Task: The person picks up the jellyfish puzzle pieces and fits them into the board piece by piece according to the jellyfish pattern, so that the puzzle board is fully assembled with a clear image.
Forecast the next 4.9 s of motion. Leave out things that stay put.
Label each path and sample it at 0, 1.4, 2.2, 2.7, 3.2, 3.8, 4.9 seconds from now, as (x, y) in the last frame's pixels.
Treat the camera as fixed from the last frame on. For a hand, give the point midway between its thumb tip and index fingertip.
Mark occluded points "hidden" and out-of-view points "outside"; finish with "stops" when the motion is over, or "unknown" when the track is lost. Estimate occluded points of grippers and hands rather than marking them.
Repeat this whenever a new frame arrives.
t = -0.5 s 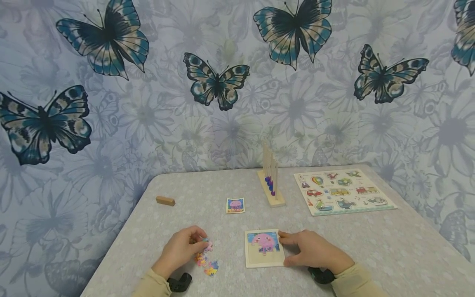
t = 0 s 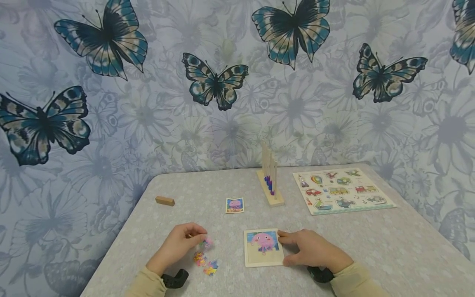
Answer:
pink and blue-green puzzle piece: (206, 243) (253, 246) (253, 246) hidden hidden hidden (250, 247)
left hand: (200, 234) (245, 242) (249, 243) (250, 243) (251, 245) (252, 247) (207, 239)

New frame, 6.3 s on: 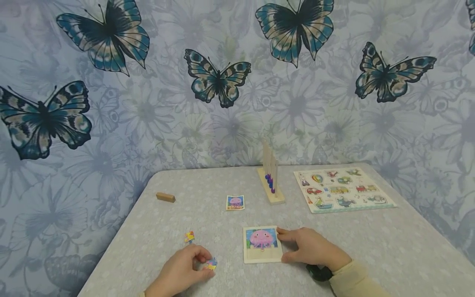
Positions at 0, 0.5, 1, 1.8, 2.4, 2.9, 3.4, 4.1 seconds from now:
blue and yellow puzzle piece: (211, 264) (212, 264) (214, 270) (271, 247) (275, 254) stops
left hand: (208, 265) (207, 267) (208, 262) (263, 240) (268, 248) (267, 246) (268, 248) (271, 251)

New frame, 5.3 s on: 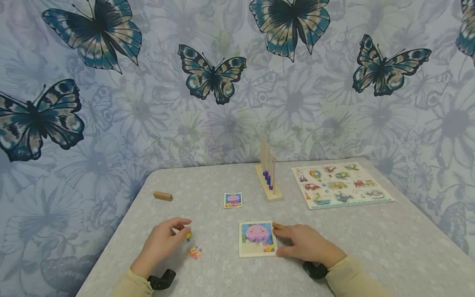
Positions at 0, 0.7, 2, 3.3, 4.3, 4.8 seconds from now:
pink and orange puzzle piece: (195, 252) (196, 253) (231, 247) (260, 247) stops
left hand: (184, 224) (189, 251) (223, 243) (253, 244) (184, 218) (186, 235)

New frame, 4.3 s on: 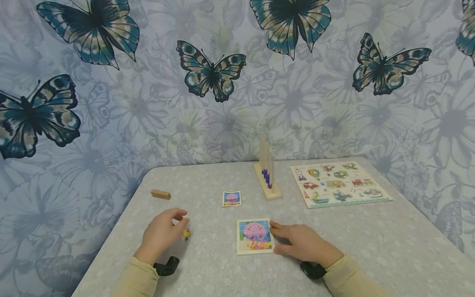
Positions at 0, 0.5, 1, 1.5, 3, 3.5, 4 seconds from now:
yellow puzzle piece with red spot and blue tab: (186, 234) (185, 233) (189, 234) hidden (199, 234) (238, 242) (245, 245)
left hand: (183, 217) (184, 233) (186, 233) (188, 231) (193, 227) (230, 234) (241, 240)

